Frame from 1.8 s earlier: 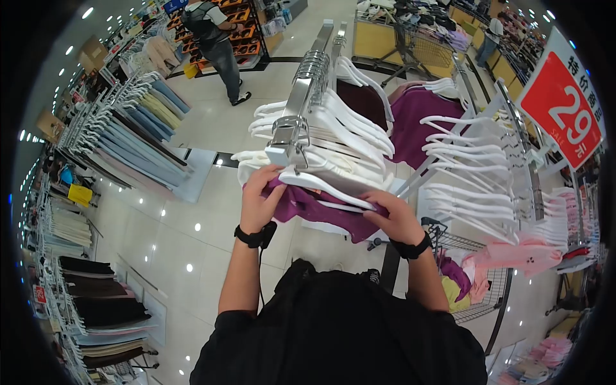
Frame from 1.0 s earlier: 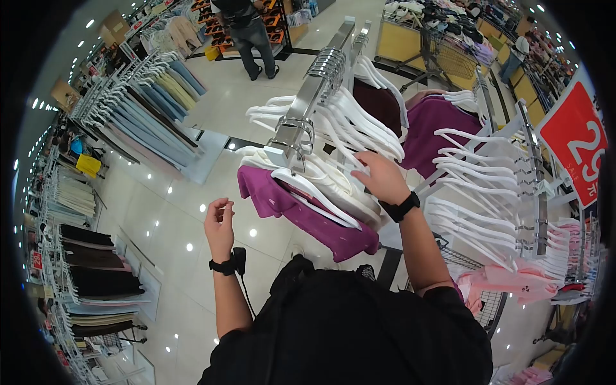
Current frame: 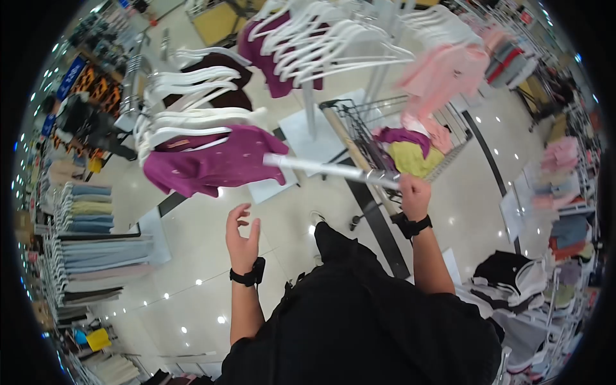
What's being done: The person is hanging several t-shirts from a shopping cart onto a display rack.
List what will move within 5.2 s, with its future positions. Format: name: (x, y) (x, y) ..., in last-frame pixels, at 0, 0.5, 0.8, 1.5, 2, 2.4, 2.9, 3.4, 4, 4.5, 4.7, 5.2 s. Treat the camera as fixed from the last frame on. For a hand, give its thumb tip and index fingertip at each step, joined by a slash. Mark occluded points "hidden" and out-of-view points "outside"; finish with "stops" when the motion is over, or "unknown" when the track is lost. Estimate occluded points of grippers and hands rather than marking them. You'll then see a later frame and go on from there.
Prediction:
white hanger: (342, 172) (405, 192) (395, 147) (396, 149) (435, 146) (438, 151) (460, 160) (459, 148) (448, 200) (353, 264) (273, 316) (217, 293)
purple t-shirt with gold logo: (402, 138) (402, 138) (402, 138) (420, 135) (439, 137) (427, 163) (427, 167) (450, 166) (437, 196) (369, 279) (337, 302) (290, 264)
left hand: (257, 220)/(248, 207) (364, 222)/(361, 222) (383, 197)/(383, 202) (401, 197)/(400, 202) (435, 199)/(434, 189) (440, 194)/(436, 191) (455, 212)/(456, 207) (448, 194)/(451, 190) (431, 255)/(417, 263) (307, 329)/(305, 334) (283, 334)/(272, 333) (255, 305)/(252, 301)
right hand: (400, 176)/(400, 186) (432, 183)/(434, 188) (429, 144)/(429, 142) (409, 168)/(408, 171) (449, 187)/(447, 190) (418, 143)/(415, 142) (415, 144)/(409, 142) (447, 137)/(447, 142) (445, 133)/(440, 137) (401, 207)/(390, 208) (375, 274)/(343, 281) (253, 273)/(259, 268)

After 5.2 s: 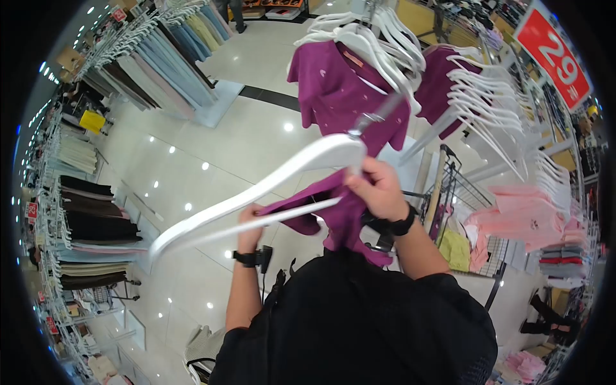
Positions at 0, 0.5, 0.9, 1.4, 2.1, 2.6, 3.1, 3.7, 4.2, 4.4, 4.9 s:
white hanger: (322, 156) (340, 111) (340, 86) (348, 47) stops
purple t-shirt with gold logo: (335, 212) (312, 160) (332, 128) (346, 116) (347, 107) (348, 112) stops
white hanger: hidden hidden hidden hidden hidden (362, 40) (361, 39) (472, 96) (420, 257) (420, 271) (448, 210)
left hand: (265, 214)/(266, 209) (254, 142)/(249, 148) (281, 98)/(280, 98) (299, 67)/(303, 61) (282, 56)/(283, 49) (266, 83)/(265, 83) (288, 106)/(285, 107) (310, 141)/(307, 138) (374, 232)/(385, 207) (394, 267)/(394, 261) (443, 245)/(437, 246)
right hand: (347, 178)/(347, 182) (366, 125)/(369, 125) (360, 104)/(365, 102) (372, 71)/(375, 69) (399, 90)/(402, 88) (397, 52)/(396, 47) (386, 48)/(397, 51) (470, 139)/(470, 148) (432, 264)/(436, 271) (441, 272)/(444, 283) (475, 261)/(479, 255)

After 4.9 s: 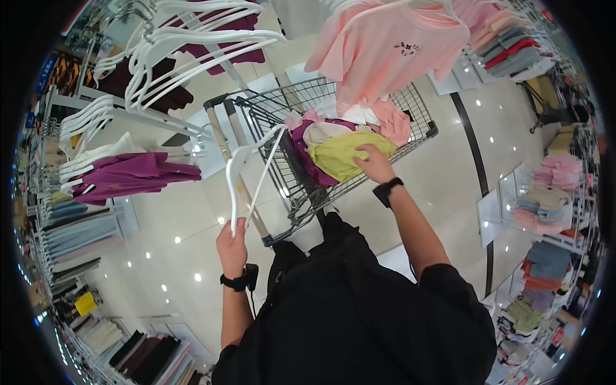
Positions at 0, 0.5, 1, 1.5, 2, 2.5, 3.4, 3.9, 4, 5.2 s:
white hanger: (245, 164) (255, 188) (260, 179) (274, 173) (267, 145) (217, 183) (159, 272) (130, 260) (119, 250) (99, 245)
purple patterned t-shirt: (310, 154) (310, 154) (310, 154) (327, 144) (321, 179) (282, 233) (210, 314) (173, 235) (166, 227) (140, 265)
yellow-green t-shirt: (346, 154) (351, 159) (386, 129) stops
cream t-shirt: (324, 133) (334, 140) (369, 125) stops
left hand: (242, 222)/(245, 224) (254, 235)/(256, 236) (260, 218)/(261, 219) (272, 212)/(273, 216) (276, 209)/(284, 214) (228, 260)/(233, 259) (196, 296)/(198, 289) (162, 285)/(164, 284) (151, 275)/(153, 280) (115, 291)/(121, 294)
right hand: (354, 161)/(358, 148) (356, 149)/(353, 144) (333, 133)/(332, 126) (340, 134)/(342, 131) (314, 210)/(314, 204) (245, 310)/(249, 303) (172, 352)/(173, 346) (139, 198)/(140, 199) (140, 199)/(141, 193) (130, 272)/(128, 269)

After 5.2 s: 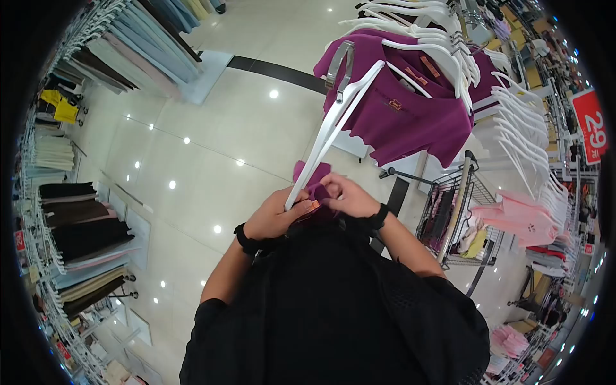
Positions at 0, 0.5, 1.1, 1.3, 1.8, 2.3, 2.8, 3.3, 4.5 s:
white hanger: (335, 120) (288, 132) (344, 157) (379, 161) (421, 193) (462, 209) (455, 166) (421, 78) (422, 84)
purple patterned t-shirt: (316, 188) (299, 187) (354, 160) (349, 171) (400, 217) (441, 194) (438, 176) (401, 104) (396, 96)
left hand: (310, 203)/(304, 211) (235, 193)/(230, 202) (271, 203)/(253, 212) (297, 194)/(276, 201) (394, 203)/(397, 193) (424, 178)/(423, 178) (417, 149)/(416, 144) (372, 57)/(375, 54) (312, 31)/(311, 36)
right hand: (329, 194)/(327, 187) (366, 145)/(376, 155) (374, 154)/(387, 167) (405, 166)/(417, 181) (452, 208)/(446, 204) (477, 225)/(478, 223) (476, 181)/(476, 167) (461, 117)/(463, 112) (467, 55)/(467, 51)

